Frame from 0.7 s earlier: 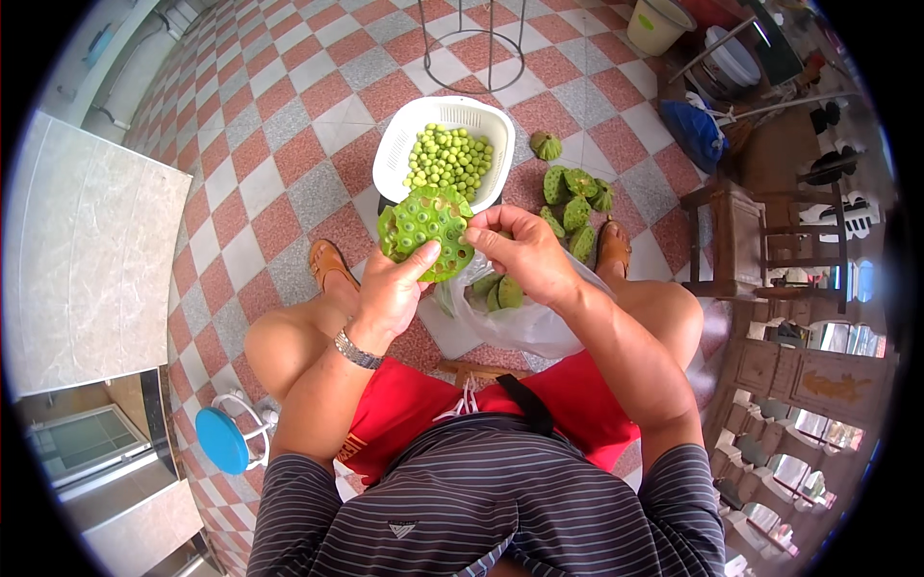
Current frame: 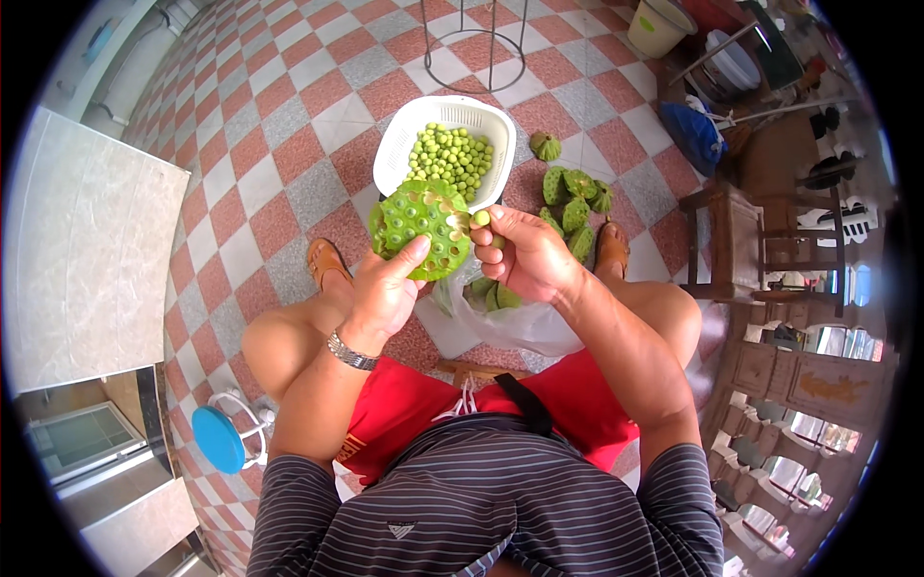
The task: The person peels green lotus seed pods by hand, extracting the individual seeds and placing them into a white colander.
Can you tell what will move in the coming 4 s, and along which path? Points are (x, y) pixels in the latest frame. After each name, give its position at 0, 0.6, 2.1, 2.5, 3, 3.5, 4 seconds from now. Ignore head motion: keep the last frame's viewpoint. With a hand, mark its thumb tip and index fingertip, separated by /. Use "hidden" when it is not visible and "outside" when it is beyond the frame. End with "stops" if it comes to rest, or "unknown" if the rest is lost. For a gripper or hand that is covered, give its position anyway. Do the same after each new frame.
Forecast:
green lotus seed pod: (420, 229) (390, 219) (443, 247) (449, 248) (439, 242) (446, 247) (450, 243)
green lotus seed: (481, 218) (484, 174) hidden hidden hidden hidden hidden
left hand: (423, 240)/(425, 211) (395, 225)/(390, 201) (440, 248)/(447, 235) (446, 253)/(455, 239) (426, 239)/(439, 224) (448, 255)/(450, 238) (455, 267)/(458, 233)
right hand: (493, 211)/(478, 222) (530, 149)/(492, 158) (471, 248)/(471, 247) (474, 245)/(465, 239) (469, 243)/(461, 232) (473, 265)/(467, 245) (476, 255)/(468, 232)

